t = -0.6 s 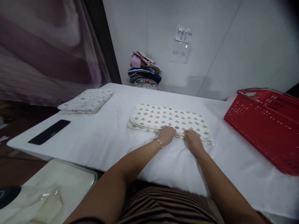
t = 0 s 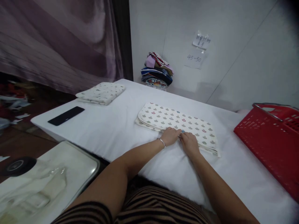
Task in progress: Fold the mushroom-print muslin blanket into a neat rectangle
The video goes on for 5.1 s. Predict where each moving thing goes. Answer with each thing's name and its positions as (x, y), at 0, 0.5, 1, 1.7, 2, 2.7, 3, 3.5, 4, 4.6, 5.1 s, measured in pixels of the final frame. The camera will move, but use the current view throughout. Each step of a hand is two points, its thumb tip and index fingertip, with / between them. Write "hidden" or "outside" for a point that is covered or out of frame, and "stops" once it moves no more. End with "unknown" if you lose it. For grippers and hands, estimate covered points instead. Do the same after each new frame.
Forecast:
left hand: (177, 135)/(179, 133) (161, 127)/(164, 127) (150, 126)/(153, 126) (154, 126)/(154, 128) (155, 125)/(156, 127) (160, 128)/(159, 130) (159, 129)/(159, 131) (157, 128)/(157, 129) (147, 125)/(149, 127) (145, 125)/(146, 127) (140, 123)/(142, 122)
right hand: (181, 138)/(179, 136) (181, 138)/(179, 136) (181, 138)/(179, 137) (166, 131)/(165, 131) (167, 129)/(165, 130) (167, 129)/(165, 130) (165, 131)/(164, 130) (163, 129)/(162, 131) (163, 129)/(162, 131) (160, 130)/(160, 130) (152, 127)/(151, 127)

